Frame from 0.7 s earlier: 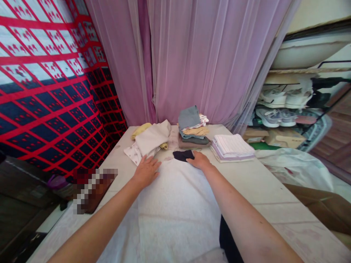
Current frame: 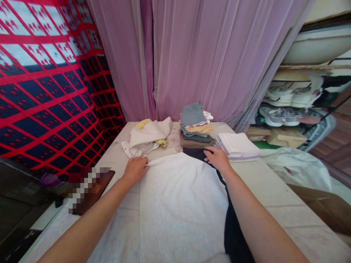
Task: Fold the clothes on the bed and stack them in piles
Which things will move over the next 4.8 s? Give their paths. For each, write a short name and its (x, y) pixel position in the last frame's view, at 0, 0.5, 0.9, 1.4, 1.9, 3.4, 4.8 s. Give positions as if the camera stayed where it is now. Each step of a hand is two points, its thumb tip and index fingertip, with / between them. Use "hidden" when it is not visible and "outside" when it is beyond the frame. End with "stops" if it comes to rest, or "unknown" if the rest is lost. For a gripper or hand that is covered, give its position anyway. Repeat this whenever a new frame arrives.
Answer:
white T-shirt with navy sleeves: (184, 201) (182, 187) (187, 190) (186, 190) (187, 198) (182, 195) (178, 192)
left hand: (148, 167)/(147, 165) (151, 164)/(158, 154) (159, 238)/(159, 219) (154, 229)/(156, 220) (147, 224)/(144, 223) (166, 172)/(165, 162) (166, 175)/(169, 166)
right hand: (205, 151)/(203, 149) (210, 160)/(205, 153) (234, 211)/(227, 204) (226, 230)/(211, 214) (229, 256)/(218, 246) (198, 150)/(196, 151) (183, 160)/(180, 156)

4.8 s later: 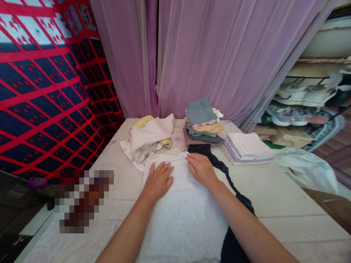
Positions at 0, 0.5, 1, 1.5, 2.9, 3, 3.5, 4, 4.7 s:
left hand: (171, 179)/(175, 169) (154, 157)/(157, 153) (153, 154)/(155, 152) (176, 172)/(171, 160) (184, 234)/(180, 206) (186, 248)/(181, 214) (183, 259)/(180, 229) outside/(235, 260) (224, 238)/(226, 239)
right hand: (190, 163)/(186, 158) (186, 168)/(185, 159) (185, 167)/(187, 157) (195, 160)/(198, 152) (216, 223)/(212, 200) (212, 241)/(207, 210) (254, 229)/(240, 221) (261, 230)/(244, 221) (238, 254)/(232, 220)

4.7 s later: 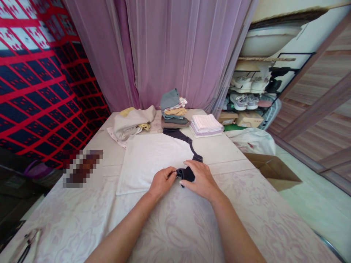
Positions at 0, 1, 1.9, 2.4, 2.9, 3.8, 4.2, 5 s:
white T-shirt with navy sleeves: (158, 159) (160, 153) (159, 152) stops
left hand: (175, 174)/(178, 176) (128, 170)/(127, 171) (130, 165)/(128, 164) (129, 164)/(127, 160) (129, 164)/(127, 160) (129, 165)/(127, 160) (129, 164)/(127, 159) (121, 164)/(121, 158)
right hand: (182, 180)/(182, 164) (192, 154)/(190, 149) (193, 150)/(193, 141) (193, 156)/(195, 148) (192, 157)/(191, 155) (191, 149)/(190, 143) (187, 151)/(188, 146) (190, 154)/(190, 148)

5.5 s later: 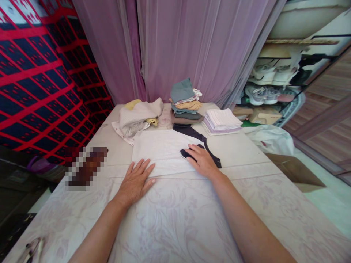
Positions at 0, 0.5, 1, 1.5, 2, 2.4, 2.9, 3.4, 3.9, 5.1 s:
left hand: (154, 180)/(155, 165) (155, 164)/(156, 160) (196, 146)/(203, 142) (199, 145)/(201, 144) (206, 146)/(208, 141) (189, 148)/(187, 149) (179, 149)/(177, 149) (152, 157)/(148, 160) (149, 158)/(146, 154) (196, 149)/(198, 148)
right hand: (189, 157)/(186, 150) (213, 149)/(209, 148) (228, 146)/(220, 149) (215, 154)/(211, 149) (206, 149)/(204, 150) (206, 146)/(203, 146) (205, 147)/(205, 149) (205, 147)/(206, 149) (205, 148)/(206, 149) (209, 159)/(202, 148)

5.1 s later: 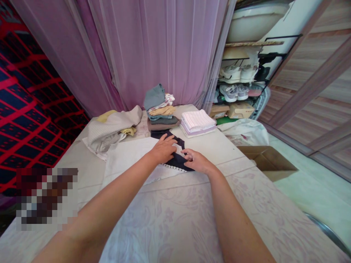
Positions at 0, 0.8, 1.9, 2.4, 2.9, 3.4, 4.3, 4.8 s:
white T-shirt with navy sleeves: (148, 159) (147, 162) (148, 161) (146, 161) (144, 163) (148, 172) (149, 170) (150, 169)
left hand: (172, 156)/(174, 155) (166, 177)/(167, 174) (150, 178)/(152, 164) (140, 184)/(140, 168) (104, 197)/(109, 197) (104, 210)/(108, 208) (122, 191)/(124, 183) (115, 164)/(119, 163)
right hand: (186, 164)/(180, 154) (190, 163)/(187, 166) (175, 161)/(173, 165) (173, 163)/(173, 164) (189, 170)/(186, 169) (199, 185)/(193, 181) (190, 188)/(186, 181) (183, 147)/(179, 146)

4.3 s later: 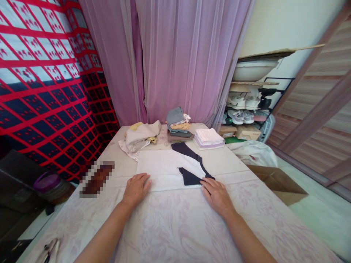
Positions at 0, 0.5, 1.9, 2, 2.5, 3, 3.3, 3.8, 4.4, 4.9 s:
white T-shirt with navy sleeves: (170, 169) (170, 170) (171, 174) (170, 175) (170, 175) (170, 175) (170, 174) (171, 175) stops
left hand: (149, 182)/(150, 177) (144, 162)/(146, 162) (141, 165)/(143, 164) (141, 165)/(143, 165) (141, 168)/(143, 168) (142, 169)/(143, 169) (143, 168)/(143, 169) (139, 165)/(141, 161) (176, 170)/(182, 162) (184, 169)/(187, 166)
right hand: (203, 187)/(199, 182) (197, 155)/(194, 154) (193, 168)/(190, 165) (194, 169)/(190, 166) (197, 170)/(193, 169) (199, 169)/(195, 168) (199, 171)/(195, 170) (201, 171)/(196, 170) (202, 157)/(196, 153) (200, 154)/(198, 153)

